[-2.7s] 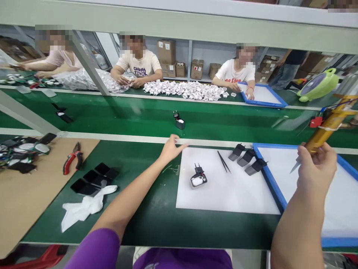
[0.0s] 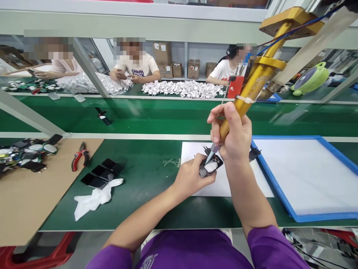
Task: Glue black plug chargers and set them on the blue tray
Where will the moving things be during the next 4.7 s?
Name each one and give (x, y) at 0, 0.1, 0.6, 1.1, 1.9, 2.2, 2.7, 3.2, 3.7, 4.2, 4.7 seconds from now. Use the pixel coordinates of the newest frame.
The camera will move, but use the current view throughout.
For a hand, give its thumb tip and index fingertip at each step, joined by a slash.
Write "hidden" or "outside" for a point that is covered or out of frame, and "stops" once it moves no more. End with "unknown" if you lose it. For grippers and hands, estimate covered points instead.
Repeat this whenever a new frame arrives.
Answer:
gold glue dispenser: (251, 91) (253, 90) (257, 97) (310, 124) (297, 120) stops
black tweezers: (221, 153) (221, 153) (221, 153) (221, 153) (221, 154) (222, 156) (216, 173) (216, 178) (231, 181) (212, 161) (212, 161)
black plug charger: (198, 170) (198, 170) (198, 170) (198, 170) (198, 169) (200, 175) (202, 180) (202, 180) (201, 178) stops
black plug charger: (210, 166) (211, 166) (205, 161) (183, 150) (190, 152) stops
left hand: (212, 173)/(207, 162) (213, 171)/(207, 161) (206, 167)/(204, 156) (188, 155)/(182, 148) (198, 182)/(196, 169) (202, 188)/(199, 174) (206, 191)/(200, 175) (207, 191)/(200, 174) (206, 189)/(199, 173) (204, 186)/(199, 176) (204, 189)/(201, 171)
right hand: (230, 101)/(214, 115) (234, 102)/(219, 121) (256, 107)/(227, 107) (278, 132)/(296, 127) (227, 154)/(219, 153) (220, 158)/(219, 157) (211, 178)/(208, 173) (211, 181)/(206, 179) (219, 177)/(214, 173) (198, 176)/(199, 168) (207, 175)/(203, 171)

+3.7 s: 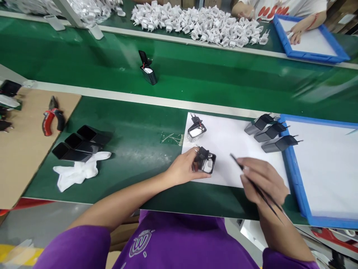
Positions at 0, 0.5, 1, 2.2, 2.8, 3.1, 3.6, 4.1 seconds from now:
black tweezers: (255, 186) (226, 148) (226, 148) (226, 148) (226, 148) (226, 148) (224, 151) (238, 175)
black plug charger: (206, 162) (205, 162) (208, 164) (210, 162) (277, 161) stops
black plug charger: (196, 130) (196, 130) (196, 130) (196, 130) (193, 130) (196, 136) (205, 168) (206, 170)
left hand: (211, 177)/(203, 156) (208, 174)/(204, 160) (208, 177)/(207, 155) (209, 164)/(206, 156) (197, 142)/(189, 120) (199, 145)/(198, 133) (204, 185)/(208, 159) (209, 185)/(203, 168)
right hand: (232, 171)/(230, 168) (204, 167)/(207, 155) (215, 165)/(211, 158) (207, 168)/(206, 152) (267, 165)/(296, 153) (293, 176)/(313, 165) (230, 151)/(219, 147) (225, 174)/(222, 171)

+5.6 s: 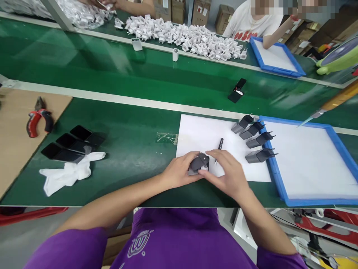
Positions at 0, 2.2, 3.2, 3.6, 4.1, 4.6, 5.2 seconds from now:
gold glue dispenser: (341, 99) (341, 99) (341, 99) (341, 99) (341, 99) outside hidden
black plug charger: (199, 164) (194, 154) (207, 137) stops
black plug charger: (237, 93) (260, 85) (192, 173) (213, 163) (212, 160) (205, 163) (230, 171)
left hand: (203, 175)/(201, 155) (195, 166)/(197, 149) (191, 176)/(183, 147) (206, 173)/(216, 155) (199, 172)/(217, 155) (205, 169)/(202, 161) (225, 175)/(225, 158)
right hand: (205, 166)/(207, 155) (247, 70)/(253, 58) (193, 175)/(209, 145) (236, 166)/(237, 150) (339, 118)/outside (327, 117)/(334, 110) outside/(325, 101)

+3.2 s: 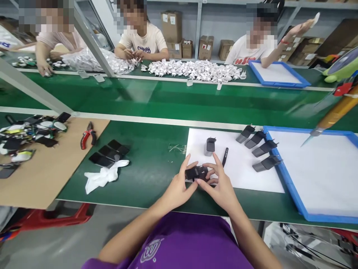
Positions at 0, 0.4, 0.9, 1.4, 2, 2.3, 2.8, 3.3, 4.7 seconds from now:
gold glue dispenser: (338, 112) (338, 112) (338, 112) (345, 100) (341, 84) (342, 83) (341, 83) (340, 80) (294, 123)
black plug charger: (197, 173) (216, 165) (215, 163) (210, 167) (228, 170) (230, 171) (230, 169) (241, 167) (201, 170)
left hand: (198, 179)/(190, 153) (212, 178)/(219, 159) (206, 177)/(220, 159) (212, 175)/(208, 167) (227, 177)/(226, 161) (230, 179)/(228, 161) (231, 177)/(228, 161) (245, 176)/(234, 164) (204, 185)/(201, 163)
right hand: (199, 178)/(213, 152) (239, 170)/(240, 156) (339, 120)/outside (319, 120)/(325, 113) (307, 93)/(271, 108) (299, 92)/(270, 115) (299, 95)/(271, 108) (298, 92)/(263, 115) (237, 157)/(224, 151)

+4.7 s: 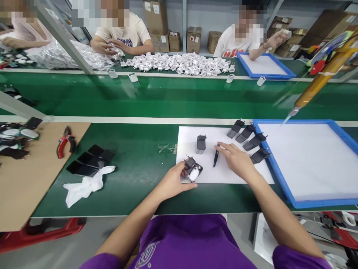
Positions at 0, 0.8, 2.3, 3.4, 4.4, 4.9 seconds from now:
black tweezers: (216, 157) (215, 172) (224, 158) (220, 153) stops
black plug charger: (192, 171) (195, 176) (196, 177) stops
left hand: (197, 186)/(193, 163) (201, 189)/(201, 171) (201, 188)/(200, 170) (202, 187)/(201, 168) stops
right hand: (228, 154)/(215, 149) (209, 175)/(204, 171) (231, 160)/(218, 155) (205, 178)/(199, 170) (203, 176)/(198, 169) (202, 174)/(197, 167)

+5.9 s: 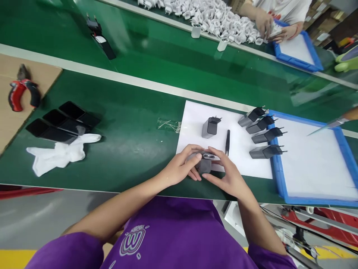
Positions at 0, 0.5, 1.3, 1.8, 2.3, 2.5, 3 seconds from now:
black plug charger: (266, 152) (266, 152) (268, 148) (276, 138) (277, 134) (278, 131) (281, 136)
black plug charger: (210, 127) (210, 127) (211, 121) (226, 99) (238, 99) (239, 100) (243, 104)
black plug charger: (205, 162) (225, 141) (226, 126) (239, 105) (248, 105) (250, 105) (253, 108)
black plug charger: (251, 117) (251, 117) (251, 117) (251, 117) (251, 113) (254, 113) (259, 115)
black plug charger: (267, 136) (267, 136) (267, 136) (266, 130) (265, 126) (268, 126) (271, 132)
left hand: (202, 154)/(204, 150) (199, 156)/(194, 139) (217, 136)/(220, 96) (230, 115)/(233, 80) (237, 115)/(245, 84) (238, 115)/(249, 81) (224, 92)/(225, 70)
right hand: (205, 176)/(208, 148) (221, 151)/(230, 127) (256, 153)/(289, 143) (264, 139)/(293, 131) (261, 134)/(285, 122) (258, 126)/(293, 124) (258, 132)/(297, 128)

